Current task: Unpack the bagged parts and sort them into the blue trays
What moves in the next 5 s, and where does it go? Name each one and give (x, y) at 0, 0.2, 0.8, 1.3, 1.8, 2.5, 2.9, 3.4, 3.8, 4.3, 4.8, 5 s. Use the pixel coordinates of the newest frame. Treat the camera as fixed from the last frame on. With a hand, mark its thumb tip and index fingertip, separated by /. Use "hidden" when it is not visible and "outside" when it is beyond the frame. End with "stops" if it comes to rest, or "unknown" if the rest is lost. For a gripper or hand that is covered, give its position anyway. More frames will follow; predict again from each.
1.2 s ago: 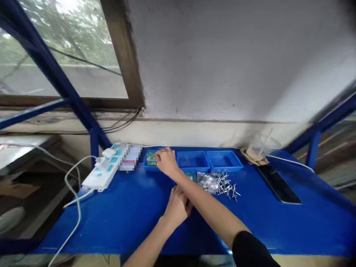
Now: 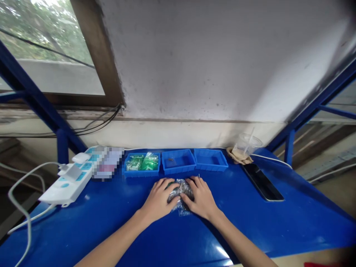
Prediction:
small clear bag of metal parts: hidden hidden (169, 180) (170, 177) (174, 163) hidden hidden hidden hidden hidden hidden hidden
small clear bag of metal parts: hidden hidden hidden hidden hidden (167, 177) (161, 180) (219, 151) hidden hidden hidden hidden
small clear bag of metal parts: hidden hidden hidden hidden hidden hidden hidden hidden hidden (165, 184) (177, 168) hidden
left hand: (178, 196)/(181, 185) (171, 187)/(175, 179) (165, 181)/(168, 181) (165, 182)/(166, 178) (169, 200)/(170, 201) (162, 180)/(166, 185) (156, 174)/(158, 176) (153, 188)/(152, 181) (152, 187)/(151, 183) (155, 183)/(151, 184) (161, 186)/(162, 184) (155, 192)/(155, 186)
right hand: (183, 194)/(186, 180) (180, 196)/(182, 182) (174, 186)/(171, 185) (179, 173)/(178, 176) (187, 167)/(187, 161) (171, 181)/(169, 182) (171, 180)/(173, 175) (213, 157)/(212, 157) (186, 169)/(185, 165) (164, 183)/(163, 194) (184, 169)/(183, 173) (206, 161)/(205, 160)

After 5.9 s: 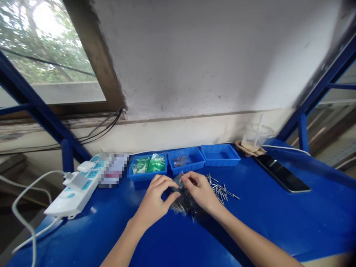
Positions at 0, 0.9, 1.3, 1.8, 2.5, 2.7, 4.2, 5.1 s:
small clear bag of metal parts: (180, 180) (234, 140) (183, 163) hidden hidden hidden hidden hidden
small clear bag of metal parts: hidden hidden hidden (170, 187) (203, 152) (196, 158) hidden hidden
small clear bag of metal parts: hidden hidden hidden hidden hidden hidden (174, 180) (251, 132)
left hand: (178, 191)/(178, 191) (178, 198)/(170, 196) (168, 194)/(168, 196) (166, 187)/(167, 182) (175, 196)/(176, 181) (173, 197)/(173, 191) (171, 182)/(172, 183) (176, 191)/(178, 185)
right hand: (182, 177)/(182, 185) (226, 148)/(225, 147) (191, 170)/(189, 166) (175, 183)/(179, 191) (209, 156)/(207, 155) (211, 157)/(204, 152) (180, 191)/(171, 189) (239, 138)/(241, 136)

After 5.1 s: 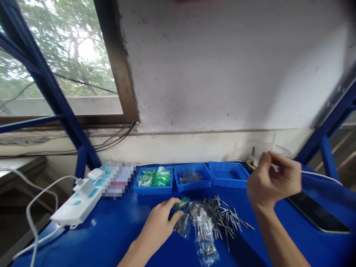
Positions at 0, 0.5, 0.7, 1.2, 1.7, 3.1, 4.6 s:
small bag of green parts: (181, 204) (175, 203) (180, 200) (236, 162) (180, 160) hidden hidden
left hand: (181, 210)/(183, 202) (168, 196)/(175, 191) (170, 200)/(178, 195) (185, 214)/(184, 203) (176, 208)/(178, 213) (171, 193)/(176, 200) (175, 202)/(177, 204)

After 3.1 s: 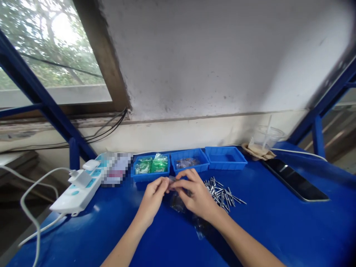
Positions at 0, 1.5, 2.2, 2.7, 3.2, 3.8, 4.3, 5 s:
small clear bag of metal parts: hidden (176, 186) (174, 177) (221, 142) hidden hidden hidden hidden
small clear bag of metal parts: (177, 203) (177, 203) (177, 203) (177, 203) (177, 196) (173, 189) (184, 182) (182, 185)
left hand: (168, 178)/(174, 184) (172, 186)/(174, 188) (170, 181)/(170, 181) (183, 201)/(182, 186) (176, 202)/(175, 191) (172, 188)/(171, 186) (174, 187)/(176, 184) (173, 186)/(178, 185)
right hand: (180, 188)/(171, 188) (177, 179)/(180, 187) (181, 182)/(178, 183) (219, 151)/(218, 148) (181, 180)/(178, 179) (178, 179)/(180, 188) (184, 175)/(181, 175) (182, 177)/(180, 181)

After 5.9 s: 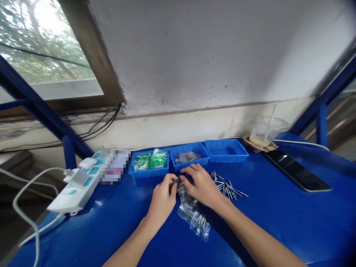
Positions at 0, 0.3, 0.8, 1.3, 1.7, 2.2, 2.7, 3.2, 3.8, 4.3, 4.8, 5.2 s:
small clear bag of metal parts: (179, 182) (176, 180) (217, 139) hidden hidden hidden hidden hidden hidden hidden hidden hidden
small clear bag of metal parts: hidden hidden hidden (173, 181) (179, 179) (226, 138) hidden hidden hidden hidden hidden hidden
small clear bag of metal parts: hidden hidden hidden hidden hidden (177, 182) (169, 190) (181, 171) (188, 160) hidden hidden hidden
small clear bag of metal parts: hidden hidden hidden hidden hidden hidden hidden hidden hidden hidden (176, 184) (181, 178)
left hand: (176, 183)/(178, 181) (170, 179)/(173, 180) (179, 185)/(179, 179) (168, 184)/(173, 182) (173, 183)/(179, 180) (170, 185)/(177, 189) (161, 182)/(170, 190) (171, 182)/(179, 171) (173, 184)/(174, 185) (178, 184)/(178, 176) (171, 180)/(172, 183) (181, 190)/(182, 192)
right hand: (183, 176)/(179, 173) (179, 172)/(178, 179) (219, 146)/(218, 143) (176, 176)/(179, 184) (177, 177)/(178, 174) (222, 148)/(222, 143) (172, 181)/(170, 183) (185, 165)/(185, 171) (192, 162)/(191, 167) (204, 147)/(201, 147) (180, 174)/(182, 185) (182, 180)/(182, 184)

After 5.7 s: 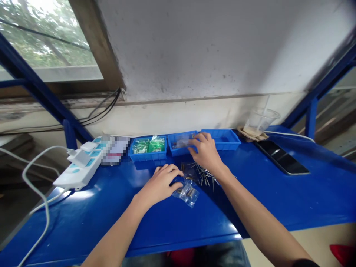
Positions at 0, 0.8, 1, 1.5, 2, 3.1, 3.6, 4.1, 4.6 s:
pile of metal pins: (206, 176) (187, 176) (188, 177) (192, 178) (191, 181) stops
clear bag of brass parts: (190, 195) (174, 177) (176, 181) hidden hidden hidden hidden hidden hidden
left hand: (183, 184)/(184, 177) (176, 176)/(180, 169) (175, 171)/(177, 168) (179, 171)/(181, 169) (179, 169)/(178, 170) (179, 166)/(180, 170) (179, 165)/(179, 164) (177, 168)/(177, 169) (174, 163)/(175, 167)
right hand: (195, 140)/(191, 137) (180, 176)/(177, 168) (183, 175)/(178, 169) (185, 172)/(181, 169) (184, 168)/(179, 170) (189, 163)/(187, 159) (205, 147)/(204, 148) (185, 166)/(184, 160) (186, 167)/(182, 162)

